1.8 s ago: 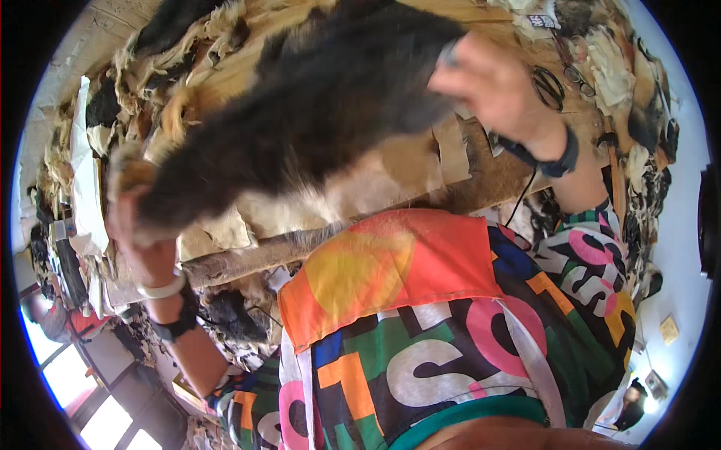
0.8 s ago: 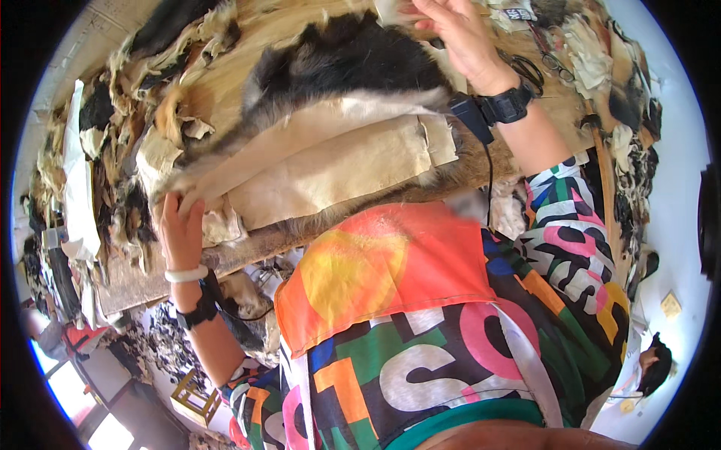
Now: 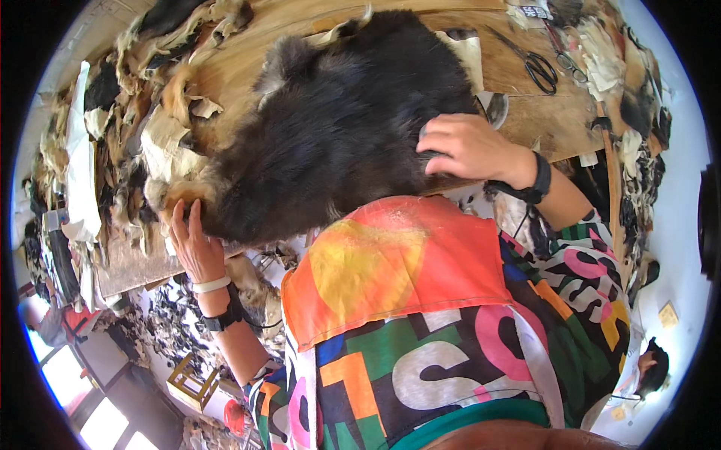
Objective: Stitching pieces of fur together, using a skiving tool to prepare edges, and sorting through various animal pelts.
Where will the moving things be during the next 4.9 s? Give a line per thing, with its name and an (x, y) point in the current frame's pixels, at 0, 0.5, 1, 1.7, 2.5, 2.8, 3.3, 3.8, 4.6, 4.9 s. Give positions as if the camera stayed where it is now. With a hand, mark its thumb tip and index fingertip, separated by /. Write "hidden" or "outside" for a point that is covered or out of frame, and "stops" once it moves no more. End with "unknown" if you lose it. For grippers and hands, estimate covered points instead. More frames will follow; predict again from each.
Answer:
dark brown-black fur pelt: (338, 135) (353, 123) stops
large cream hide with tan and grey fur: hidden hidden outside outside outside outside (471, 49) (388, 50) (406, 49) (413, 71)
small white and black fur scrap: (464, 56) (464, 56) (458, 57) outside hidden hidden hidden hidden hidden hidden
left hand: (199, 240)/(196, 200) (177, 229)/(170, 227) (194, 228)/(165, 225) (229, 251)/(198, 250) (205, 244)/(169, 239) (260, 136)/(213, 91) outside/(308, 13) (72, 111)/(75, 103) (240, 135)/(228, 125) (261, 43)/(256, 27)
right hand: (430, 164)/(432, 147) (482, 74)/(481, 65) (455, 36)/(453, 30) outside outside unknown

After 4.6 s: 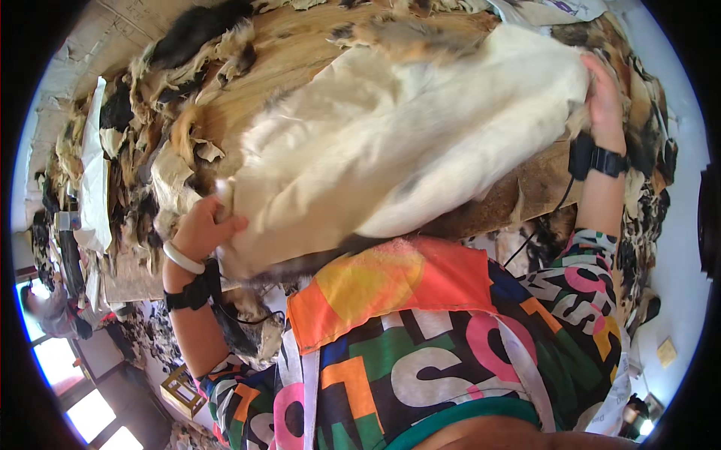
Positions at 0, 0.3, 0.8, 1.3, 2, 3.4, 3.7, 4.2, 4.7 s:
dark brown-black fur pelt: (350, 211) (350, 211) (350, 211) (350, 211) (350, 211) (318, 224) (314, 133) (359, 40) (356, 43)
large cream hide with tan and grey fur: (394, 146) (408, 161) (423, 157) (370, 68) (343, 110) (343, 110) (343, 110) (343, 110) (351, 135)
left hand: (242, 216)/(233, 204) (264, 130)/(262, 111) (390, 61)/(380, 37) (237, 42)/(231, 17) (228, 245)/(213, 207) (166, 264)/(154, 246) (96, 177)/(90, 149) (213, 100)/(214, 76) (227, 145)/(231, 124)
right hand: (579, 59)/(568, 51) (529, 100)/(538, 106) (501, 149)/(505, 141) (496, 26)/(493, 4) (439, 140)/(423, 123) (425, 192)/(383, 165) (431, 27)/(401, 1) (438, 103)/(431, 95) (429, 169)/(418, 167)

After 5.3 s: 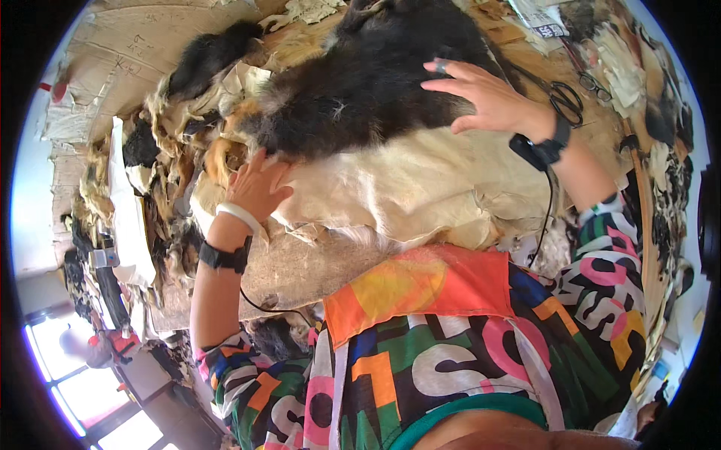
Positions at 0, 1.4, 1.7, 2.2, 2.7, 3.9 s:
dark brown-black fur pelt: (372, 84) (509, 31) (539, 39) (514, 41) (520, 57) (440, 29)
left hand: (290, 190)/(282, 169) (250, 123)/(231, 107) (300, 165)/(296, 139) (454, 166)/(403, 71) (364, 125)/(342, 75) (384, 63)/(424, 52)
right hand: (455, 131)/(430, 88) (593, 3)/outside (612, 35)/(609, 20) (620, 39)/(617, 25) (631, 41)/(627, 25) outside

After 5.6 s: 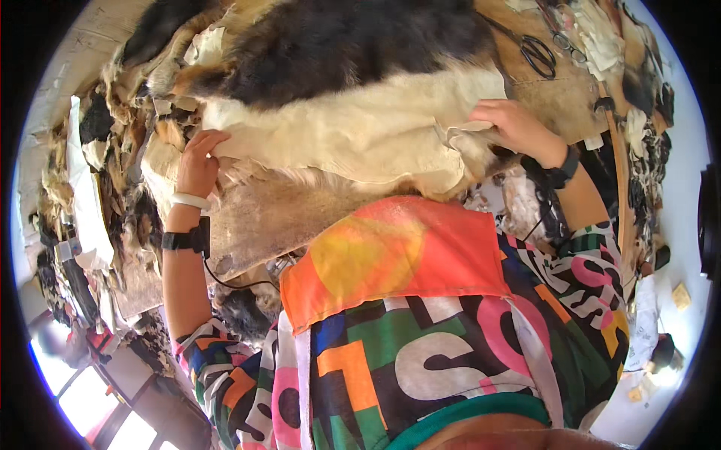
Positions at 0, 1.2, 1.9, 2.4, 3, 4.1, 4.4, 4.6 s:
large cream hide with tan and grey fur: (355, 135) (362, 30) (217, 195) (358, 373) (451, 422) (451, 445) outside outside
left hand: (212, 159)/(226, 134) (252, 104)/(261, 68) (156, 411)/(127, 422) (366, 412)/(346, 418) (471, 432)/(464, 433) (479, 443)/(474, 443) outside outside
right hand: (483, 132)/(476, 116) (422, 39)/(391, 25) outside (369, 373)/(333, 408) (439, 441)/(433, 445) outside outside outside

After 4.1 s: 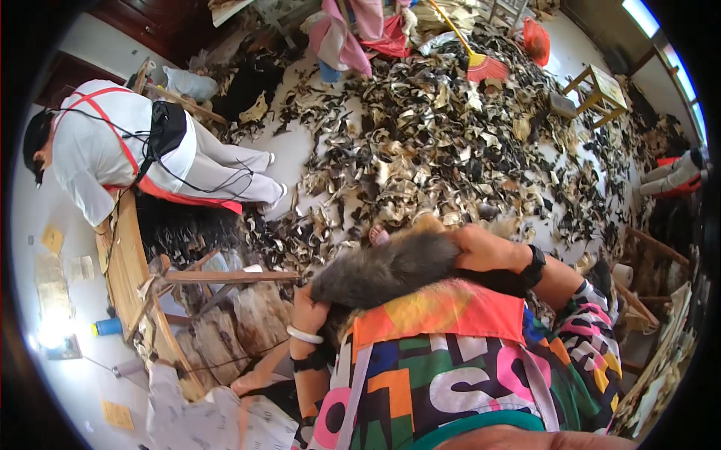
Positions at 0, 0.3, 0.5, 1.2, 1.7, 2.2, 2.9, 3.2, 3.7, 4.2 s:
large cream hide with tan and grey fur: (389, 268) (329, 203) (309, 157) (238, 65) (243, 5) outside outside outside hidden hidden
left hand: (329, 292)/(333, 279) (266, 225)/(273, 210) (246, 179)/(255, 166) (202, 86)/(207, 87) (212, 15)/(216, 12) outside outside outside outside outside
right hand: (452, 261)/(428, 243) (387, 184)/(364, 169) (354, 125)/(337, 114) (264, 19)/(254, 25) outside outside outside outside outside (284, 12)/(291, 16)

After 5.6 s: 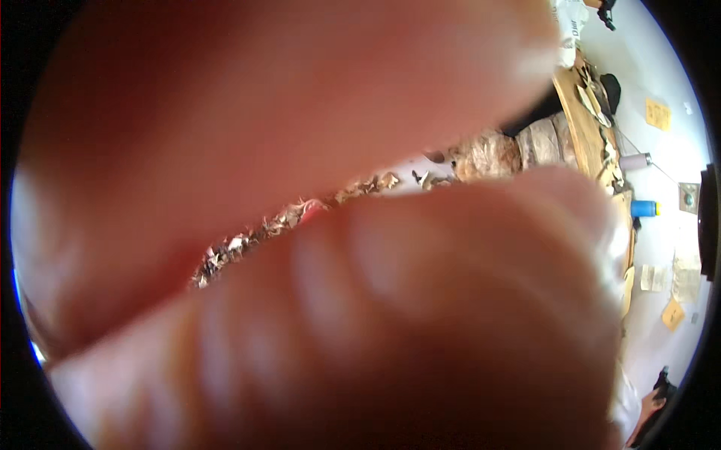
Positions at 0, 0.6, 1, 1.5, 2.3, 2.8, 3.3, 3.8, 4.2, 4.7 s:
right hand: (400, 219)/(401, 212) (408, 111)/(411, 112) (396, 45)/(398, 47) outside outside outside outside outside outside outside

